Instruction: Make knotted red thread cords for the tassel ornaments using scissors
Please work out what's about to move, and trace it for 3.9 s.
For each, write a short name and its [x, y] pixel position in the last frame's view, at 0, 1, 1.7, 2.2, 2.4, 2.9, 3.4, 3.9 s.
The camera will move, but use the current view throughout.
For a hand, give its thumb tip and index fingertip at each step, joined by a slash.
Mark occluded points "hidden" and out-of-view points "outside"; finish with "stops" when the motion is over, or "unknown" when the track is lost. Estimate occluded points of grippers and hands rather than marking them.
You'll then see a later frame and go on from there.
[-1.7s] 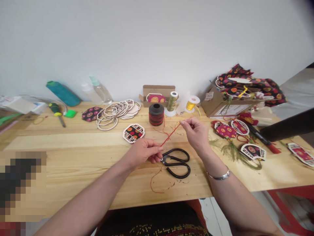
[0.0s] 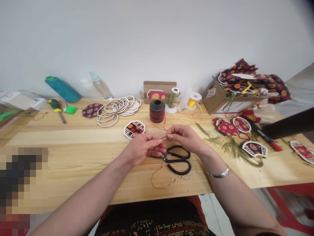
left hand: [164, 141]/[164, 142] [163, 144]/[164, 147] [165, 145]/[165, 150] [165, 143]/[164, 148] [163, 137]/[165, 145] [162, 132]/[163, 143] [163, 138]/[163, 146] [164, 139]/[164, 144]
right hand: [167, 136]/[167, 138] [170, 128]/[172, 133] [173, 125]/[178, 138] [164, 139]/[161, 142] [165, 137]/[165, 141] stops

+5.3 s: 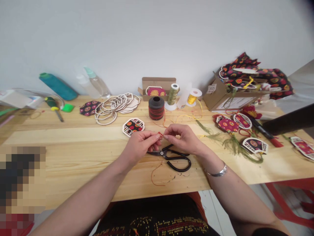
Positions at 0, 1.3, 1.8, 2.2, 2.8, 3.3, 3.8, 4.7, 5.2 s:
knotted red cord: [161, 134] [162, 135] [163, 137] [163, 136] [163, 133] [164, 129] [166, 127] [164, 135] [189, 120]
left hand: [162, 135]/[162, 140] [163, 137]/[164, 126] [160, 137]/[165, 136] [158, 135]/[161, 138] [156, 134]/[154, 146] [156, 133]/[157, 140] [156, 133]/[157, 138] [159, 137]/[161, 142] [157, 137]/[159, 141]
right hand: [166, 136]/[165, 138] [167, 134]/[165, 138] [166, 136]/[164, 140] [166, 135]/[163, 139] [167, 129]/[170, 139] [165, 126]/[170, 135] [175, 118]/[172, 125] [162, 136]/[161, 140] [195, 122]/[193, 124]

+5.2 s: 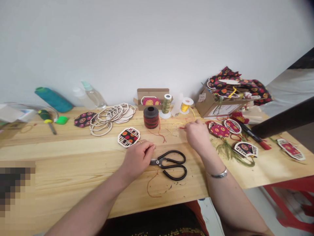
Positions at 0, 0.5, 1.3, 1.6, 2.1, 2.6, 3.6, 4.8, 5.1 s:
knotted red cord: [183, 128] [197, 133] stops
left hand: [153, 146]/[155, 150] [155, 149]/[156, 153] [155, 149]/[157, 154] [154, 147]/[156, 140] [151, 144]/[156, 145] [149, 142]/[152, 145] [141, 133]/[143, 131] [140, 131]/[141, 128] [149, 144]/[148, 125]
right hand: [189, 129]/[187, 132] [174, 132]/[172, 134] [168, 131]/[167, 134] [162, 140]/[163, 143] [160, 143]/[160, 146] [157, 142]/[160, 145] [155, 81]/[162, 90] unknown

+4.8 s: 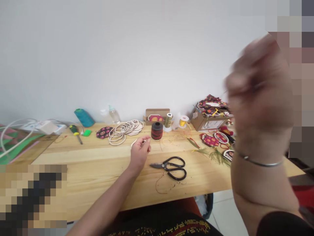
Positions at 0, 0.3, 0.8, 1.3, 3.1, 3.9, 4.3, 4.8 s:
red thread piece: [156, 185] [156, 185] [156, 185] [156, 185] [146, 153] [150, 147] [158, 141] [154, 138]
black scissors: [171, 167] [171, 167] [171, 167] [192, 161] [196, 145] stops
left hand: [151, 139]/[151, 138] [160, 144]/[158, 134] [137, 132]/[139, 136] [122, 127]/[126, 129] [149, 133]/[153, 135] [163, 131]/[162, 135] [159, 120]/[161, 121] [157, 118]/[158, 120]
right hand: [216, 75]/[213, 85] [159, 132]/[163, 135] [175, 154]/[172, 155] [203, 164]/[194, 160] outside [169, 123]/[167, 127] [166, 116]/[165, 118] [171, 123]/[167, 128]

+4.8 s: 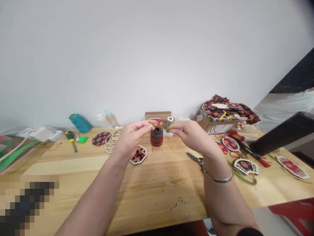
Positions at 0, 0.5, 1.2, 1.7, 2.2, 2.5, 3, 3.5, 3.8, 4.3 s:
red thread piece: [153, 146] [159, 150] [164, 146] [173, 128] [178, 133] [180, 135] [180, 142] [163, 146] [157, 156] [158, 154]
left hand: [154, 126]/[156, 127] [160, 132]/[161, 137] [166, 131]/[164, 131] [170, 141]/[169, 146] [169, 151]/[167, 158] [167, 153]/[167, 157] [156, 129]/[156, 120] [165, 131]/[167, 133] [162, 130]/[165, 131] [161, 132]/[164, 137]
right hand: [171, 130]/[166, 136] [160, 133]/[157, 137] [165, 128]/[164, 131] [181, 113]/[180, 115] [197, 103]/[197, 110] [207, 99]/[209, 107] [182, 112]/[184, 117] [168, 120]/[169, 123] [166, 120]/[169, 124] [170, 123]/[172, 129]

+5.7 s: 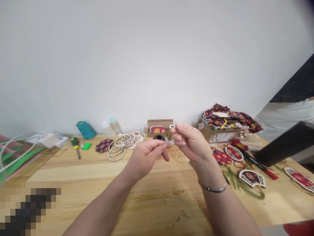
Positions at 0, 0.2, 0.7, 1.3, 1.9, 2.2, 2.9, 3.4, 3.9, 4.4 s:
red thread piece: [166, 150] [162, 154] [157, 157] [161, 154] [159, 156] [162, 155] [177, 138] [184, 135] [165, 152] [159, 159]
left hand: [167, 145]/[170, 159] [164, 141]/[168, 147] [160, 139]/[161, 152] [162, 140]/[165, 147] [159, 138]/[158, 154] [161, 141]/[160, 157] [166, 145]/[166, 150] [164, 147]/[168, 149] [164, 140]/[166, 131] [167, 139]/[168, 146]
right hand: [175, 126]/[174, 131] [177, 121]/[175, 121] [159, 136]/[158, 145] [166, 128]/[166, 131] [156, 138]/[155, 148] [159, 137]/[161, 141] [189, 118]/[191, 126] [201, 114]/[204, 124] [167, 133]/[169, 139] [162, 138]/[162, 142]

